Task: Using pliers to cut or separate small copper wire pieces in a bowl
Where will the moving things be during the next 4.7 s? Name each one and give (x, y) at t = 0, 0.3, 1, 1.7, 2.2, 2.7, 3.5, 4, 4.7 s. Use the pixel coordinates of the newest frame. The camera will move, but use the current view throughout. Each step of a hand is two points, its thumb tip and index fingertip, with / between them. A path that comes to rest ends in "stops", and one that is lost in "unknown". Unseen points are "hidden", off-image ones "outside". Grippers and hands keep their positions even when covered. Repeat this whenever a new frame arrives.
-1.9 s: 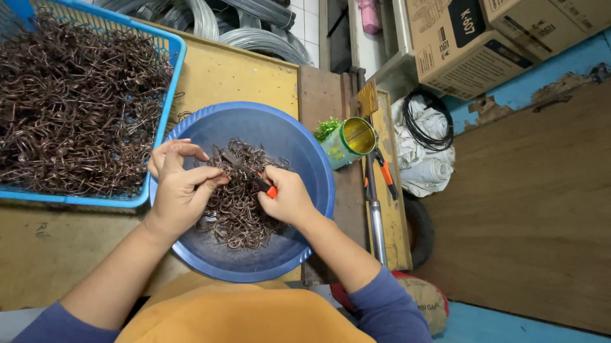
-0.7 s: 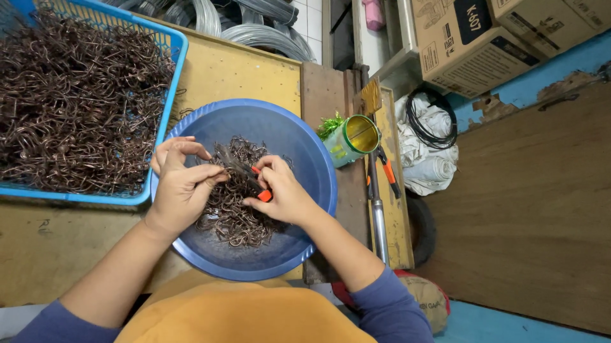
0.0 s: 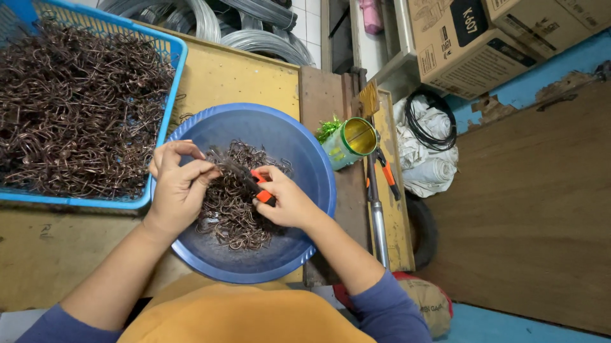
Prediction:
right hand: (256, 206)/(256, 198) (255, 201)/(256, 193) (264, 203)/(263, 192) (268, 198)/(272, 192) (266, 197)/(270, 189) (266, 198)/(269, 192) (262, 197)/(262, 191) (265, 198)/(264, 186) (265, 198)/(263, 185)

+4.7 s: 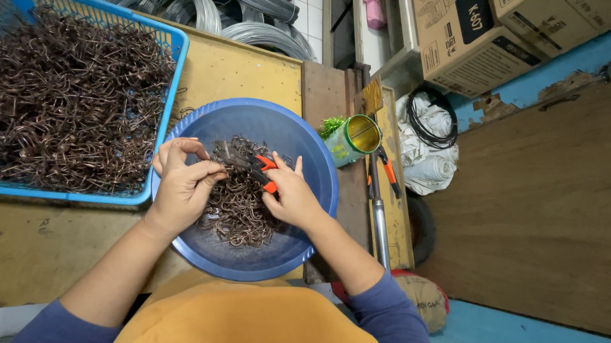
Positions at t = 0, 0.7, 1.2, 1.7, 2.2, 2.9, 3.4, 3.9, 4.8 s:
orange and black cutting pliers: (256, 170) (254, 169) (254, 172) (258, 170) (261, 171) (260, 173) (259, 173) (277, 160) (268, 167)
left hand: (225, 172)/(220, 173) (225, 171)/(221, 171) (222, 169)/(219, 170) (223, 169)/(220, 169) (229, 173)/(225, 173) (226, 172)/(223, 171) (223, 169)/(224, 170) (225, 171)/(223, 172) (179, 133)/(164, 105)
right hand: (267, 195)/(264, 182) (263, 192)/(264, 181) (260, 194)/(267, 186) (269, 195)/(273, 148) (269, 195)/(265, 167) (270, 197)/(270, 178) (269, 196)/(273, 180) (277, 183)/(281, 170) (274, 190)/(273, 145)

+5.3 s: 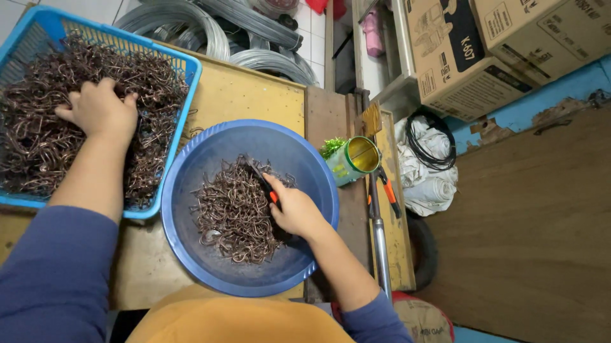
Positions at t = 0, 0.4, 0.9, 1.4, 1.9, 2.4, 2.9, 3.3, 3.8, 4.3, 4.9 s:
orange and black cutting pliers: (267, 188) (266, 188) (265, 188) (267, 189) (268, 189) (273, 185) (282, 175) (282, 178) (275, 179) (277, 179) (268, 183)
bent copper wire piece: hidden (134, 85) (220, 163) (237, 211) (248, 215) (244, 196) (238, 191) (235, 189) (234, 171) (229, 158) (227, 163)
left hand: (133, 94)/(117, 88) (136, 87)/(135, 70) (211, 166)/(223, 158) (239, 222)/(234, 217) (247, 225)/(247, 216) (241, 200)/(242, 194) (235, 195)/(236, 193) (234, 195)/(235, 193) (234, 183)/(236, 173) (230, 176)/(235, 170) (222, 171)/(224, 169)
right hand: (273, 206)/(264, 174) (268, 210)/(281, 203) (268, 213)/(278, 204) (268, 213)/(277, 205) (272, 208)/(280, 202) (271, 199)/(281, 201) (277, 188)/(285, 189) (277, 192)/(285, 189) (272, 193)/(282, 192) (274, 195)/(282, 191) (268, 204)/(276, 194)

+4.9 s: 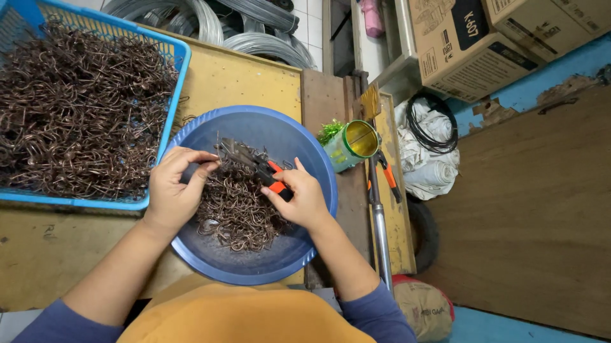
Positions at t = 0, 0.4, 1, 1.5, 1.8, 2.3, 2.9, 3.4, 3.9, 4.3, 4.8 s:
orange and black cutting pliers: (264, 171) (264, 171) (263, 168) (260, 169) (260, 172) (263, 165) (262, 165) (263, 171) (264, 173) (250, 186) (255, 180)
right hand: (264, 192)/(272, 182) (264, 193)/(273, 180) (264, 193)/(274, 183) (262, 195)/(271, 184) (262, 197)/(270, 185) (263, 192)/(273, 181) (263, 192)/(273, 182) (260, 195)/(276, 187) (265, 192)/(277, 186) (254, 220)/(262, 198) (265, 213)/(269, 203)

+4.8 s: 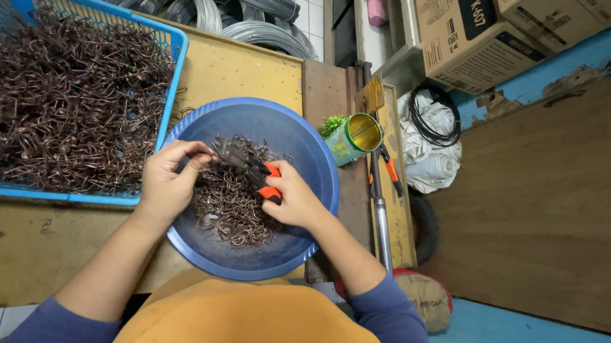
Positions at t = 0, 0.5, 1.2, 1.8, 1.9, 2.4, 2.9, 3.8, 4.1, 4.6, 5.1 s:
orange and black cutting pliers: (255, 172) (261, 169) (262, 165) (261, 165) (261, 164) (261, 164) (263, 164) (280, 149) (271, 158) (260, 166) (254, 167)
bent copper wire piece: (215, 150) (216, 148) (217, 149) (217, 150) (217, 149) (218, 150) (227, 163) (218, 140) (225, 143) (222, 132) (217, 129)
left hand: (211, 154)/(211, 153) (208, 152)/(208, 153) (210, 152)/(209, 152) (211, 153)/(211, 152) (210, 152)/(210, 153) (212, 155)/(211, 156) (227, 170)/(225, 168) (223, 163)/(226, 158) (227, 159)/(228, 163) (228, 148)/(224, 148) (227, 148)/(224, 145)
right hand: (265, 206)/(269, 196) (264, 202)/(274, 192) (269, 189)/(271, 178) (267, 190)/(271, 182) (267, 188)/(271, 182) (268, 189)/(272, 181) (268, 187)/(276, 180) (286, 187)/(279, 166) (278, 201)/(262, 173) (271, 210)/(249, 179) (269, 211)/(253, 185)

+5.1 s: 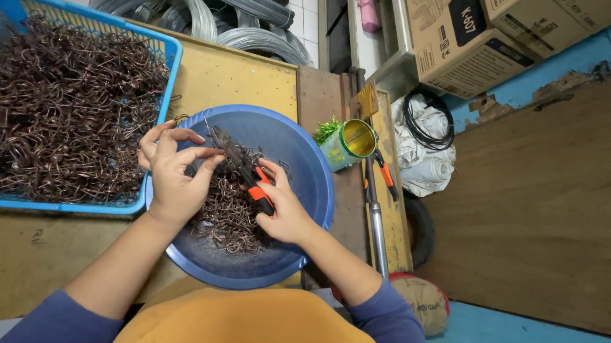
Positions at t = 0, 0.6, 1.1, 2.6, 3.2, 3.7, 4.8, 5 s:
bent copper wire piece: (211, 136) (212, 137) (219, 142) (215, 148) (213, 148) (213, 142) (208, 150) (208, 148)
left hand: (221, 155)/(218, 151) (226, 160)/(222, 156) (232, 167)/(230, 162) (233, 170)/(231, 167) (232, 170)/(229, 166) (225, 162)/(221, 161) (226, 169)/(222, 170) (227, 168)/(224, 168)
right hand: (263, 216)/(247, 191) (262, 213)/(255, 193) (256, 206)/(257, 167) (254, 201)/(255, 179) (255, 200)/(257, 185) (238, 204)/(258, 166) (244, 196)/(251, 176) (246, 198)/(252, 180)

